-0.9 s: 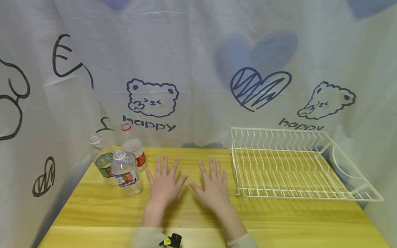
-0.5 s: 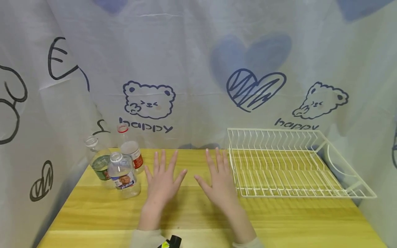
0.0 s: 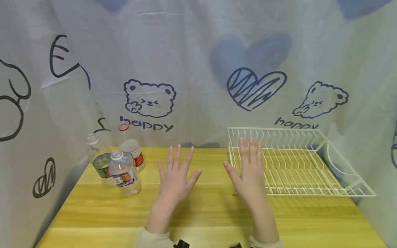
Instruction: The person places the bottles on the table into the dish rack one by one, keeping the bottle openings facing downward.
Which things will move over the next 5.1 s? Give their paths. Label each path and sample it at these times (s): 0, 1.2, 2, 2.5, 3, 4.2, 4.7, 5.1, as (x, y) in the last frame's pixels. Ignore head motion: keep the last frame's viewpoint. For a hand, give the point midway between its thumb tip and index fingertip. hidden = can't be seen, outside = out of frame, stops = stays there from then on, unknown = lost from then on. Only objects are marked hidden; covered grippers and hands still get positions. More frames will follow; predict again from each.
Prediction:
white wire dish rack: (289, 161) (289, 161) (289, 161) (289, 161) (288, 161) (266, 161) (256, 162) (246, 161)
left hand: (196, 157) (247, 192) unknown
right hand: (230, 148) (321, 164) (338, 165) (336, 167) (332, 168) (308, 169) (296, 170) (287, 169)

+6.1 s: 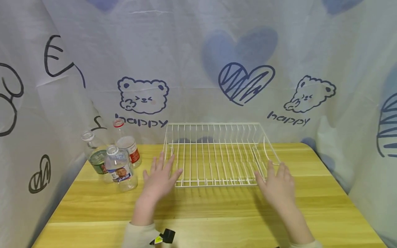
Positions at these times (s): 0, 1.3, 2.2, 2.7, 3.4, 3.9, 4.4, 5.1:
clear bottle with blue and white label: (120, 170) (120, 170) (120, 170) (121, 169) (121, 167) (124, 162) (139, 157) (172, 151)
left hand: (178, 159) (166, 154) (115, 148) (115, 151) (122, 154) (127, 151) (143, 147) (179, 151)

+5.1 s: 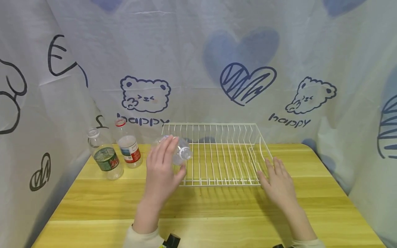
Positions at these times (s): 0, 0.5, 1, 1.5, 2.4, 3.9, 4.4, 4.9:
clear bottle with blue and white label: (174, 150) (194, 153) (206, 157) (214, 160) (225, 167) (242, 156) (249, 153) (256, 149)
left hand: (180, 150) (202, 158) (212, 165) (219, 169) (229, 177) (215, 167) (185, 153) (173, 152)

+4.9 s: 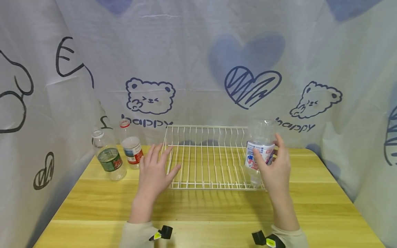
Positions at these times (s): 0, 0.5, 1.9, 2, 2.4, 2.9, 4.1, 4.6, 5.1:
clear bottle with blue and white label: (260, 153) (265, 149) (253, 138) (252, 138) (249, 140) stops
right hand: (260, 141) (267, 139) (252, 125) (251, 125) (248, 127) (247, 128) (247, 130) (247, 132) (248, 133)

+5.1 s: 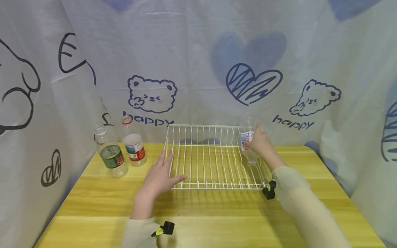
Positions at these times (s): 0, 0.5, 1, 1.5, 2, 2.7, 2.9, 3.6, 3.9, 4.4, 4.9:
right hand: (248, 131) (246, 132) (245, 132) (249, 134) (250, 133) (244, 133) (239, 136) (243, 144) (256, 146) (265, 153) (262, 158)

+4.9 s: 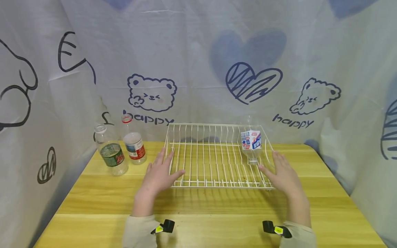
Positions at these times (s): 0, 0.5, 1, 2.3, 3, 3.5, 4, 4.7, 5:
clear bottle with green label: (111, 152) (111, 152) (111, 152) (110, 151) (113, 145) (121, 136) (149, 133) (188, 143) (194, 147)

